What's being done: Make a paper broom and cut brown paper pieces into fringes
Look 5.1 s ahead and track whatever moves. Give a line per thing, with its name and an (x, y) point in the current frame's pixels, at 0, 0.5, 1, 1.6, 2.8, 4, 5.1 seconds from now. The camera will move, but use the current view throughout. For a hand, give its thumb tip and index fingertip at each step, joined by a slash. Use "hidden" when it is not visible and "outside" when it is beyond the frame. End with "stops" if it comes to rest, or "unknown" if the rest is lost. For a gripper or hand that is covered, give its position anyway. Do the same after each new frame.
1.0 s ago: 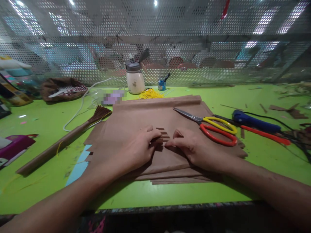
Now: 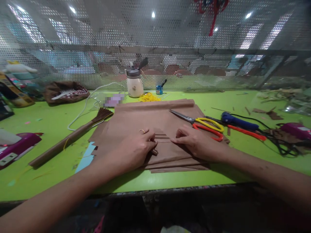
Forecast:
pleated brown paper piece: (162, 137) (160, 135) (159, 135) (159, 128) (160, 132) (161, 132) (161, 129)
pleated brown paper piece: (154, 151) (151, 153) (153, 151) (144, 118) (146, 125) (151, 128) (152, 131)
left hand: (153, 148)/(156, 149) (152, 149)/(157, 149) (156, 145)/(154, 148) (154, 126)/(151, 130) (157, 128)/(157, 133) (154, 134)/(154, 138) (160, 136)/(159, 138)
right hand: (179, 144)/(170, 145) (186, 146)/(179, 145) (169, 140)/(170, 143) (170, 113)/(172, 119) (161, 128)/(167, 135) (161, 128)/(163, 131) (162, 129)/(164, 129)

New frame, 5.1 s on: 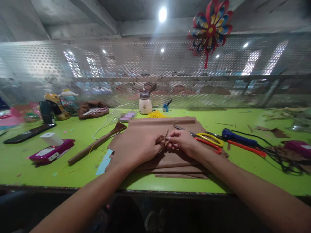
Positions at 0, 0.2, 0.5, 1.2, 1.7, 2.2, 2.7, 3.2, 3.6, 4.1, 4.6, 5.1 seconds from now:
pleated brown paper piece: (166, 139) (166, 139) (164, 137) (165, 137) (168, 133) (168, 132) (162, 140) (165, 131) (166, 131) (169, 134) (164, 130) (149, 120)
pleated brown paper piece: (159, 140) (159, 139) (156, 137) (157, 137) (155, 135) (155, 135) (153, 133) (151, 133) (153, 135) (156, 137) (152, 133) (138, 124)
left hand: (165, 144)/(164, 146) (164, 142)/(165, 145) (164, 140)/(167, 141) (165, 141)/(168, 139) (166, 138)/(165, 144) (165, 139)/(165, 143) (162, 140)/(162, 142) (160, 136)/(158, 140) (162, 137)/(158, 143) (170, 143)/(165, 147) (165, 138)/(162, 142) (150, 129)/(149, 133)
right hand: (166, 139)/(169, 140) (166, 140)/(168, 139) (165, 142)/(167, 143) (165, 139)/(168, 140) (167, 136)/(168, 138) (165, 136)/(166, 138) (165, 143)/(159, 143) (164, 137)/(164, 128) (172, 127)/(171, 130) (173, 126)/(170, 131) (171, 129)/(168, 136) (165, 138)/(166, 143)

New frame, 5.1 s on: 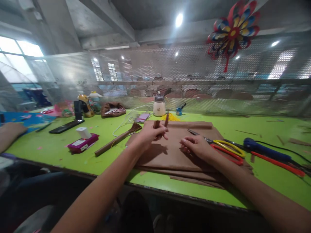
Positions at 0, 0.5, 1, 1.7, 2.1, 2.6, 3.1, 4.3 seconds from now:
pleated brown paper piece: (166, 121) (127, 135) (130, 135) (128, 134) (164, 120) (179, 133) (180, 137) (177, 138)
left hand: (167, 130)/(166, 133) (122, 145)/(118, 150) (128, 146)/(128, 147) (130, 140)/(126, 142) (169, 120)/(175, 123) (184, 133)/(189, 141) (179, 131)/(177, 138) (177, 129)/(174, 136)
right hand: (181, 140)/(181, 145) (180, 147)/(181, 154) (180, 149)/(180, 154) (180, 149)/(179, 153) (181, 141)/(179, 144) (182, 140)/(180, 141) (183, 138)/(188, 142) (189, 133)/(184, 133)

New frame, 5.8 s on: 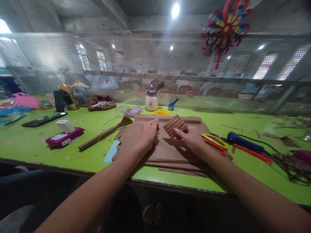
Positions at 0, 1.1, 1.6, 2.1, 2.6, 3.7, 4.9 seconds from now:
scissors with red and yellow handles: (208, 140) (208, 140) (208, 140) (202, 138) (187, 128) (165, 136) (166, 134)
pleated brown paper piece: (175, 126) (172, 129) (168, 125) (160, 120) (153, 113) (154, 111) (158, 112)
left hand: (160, 117)/(160, 129) (169, 123)/(175, 126) (166, 124)/(168, 125) (159, 119)/(160, 119) (151, 115)/(151, 114) (151, 113)/(152, 110) (156, 115)/(156, 113)
right hand: (175, 130)/(175, 133) (178, 127)/(179, 123) (184, 124)/(183, 122) (207, 144)/(197, 133) (185, 133)/(182, 126) (165, 134)/(165, 132) (168, 133)/(168, 133)

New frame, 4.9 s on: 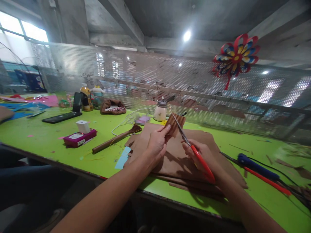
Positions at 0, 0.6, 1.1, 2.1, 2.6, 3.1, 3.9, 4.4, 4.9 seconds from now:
scissors with red and yellow handles: (191, 148) (191, 147) (190, 146) (190, 146) (189, 146) (190, 146) (200, 143) (204, 141) (197, 146)
pleated brown paper piece: (174, 124) (174, 125) (176, 125) (175, 125) (175, 125) (176, 124) (173, 127) (165, 127) (175, 135)
left hand: (173, 127)/(173, 125) (172, 127)/(173, 124) (174, 128)/(174, 124) (172, 126)/(174, 125) (173, 127)/(175, 126) (172, 127)/(174, 125) (173, 131)/(175, 128) (173, 129)/(171, 130) (180, 138)/(176, 138)

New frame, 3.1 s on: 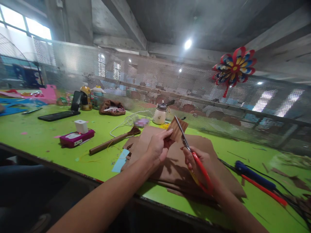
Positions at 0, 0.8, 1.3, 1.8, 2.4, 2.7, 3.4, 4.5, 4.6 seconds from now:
scissors with red and yellow handles: (191, 151) (200, 148) (203, 147) (197, 152) (189, 158) stops
pleated brown paper piece: (177, 129) (173, 131) (166, 130) (175, 139) (180, 144) (187, 148) (182, 145) (189, 152) (189, 152)
left hand: (173, 131)/(175, 129) (174, 135)/(175, 133) (173, 133)/(171, 134) (180, 142)/(176, 142) (188, 150)/(183, 148) (191, 157)/(192, 154) (182, 144)/(183, 144) (187, 151)/(191, 150) (188, 151)/(192, 152)

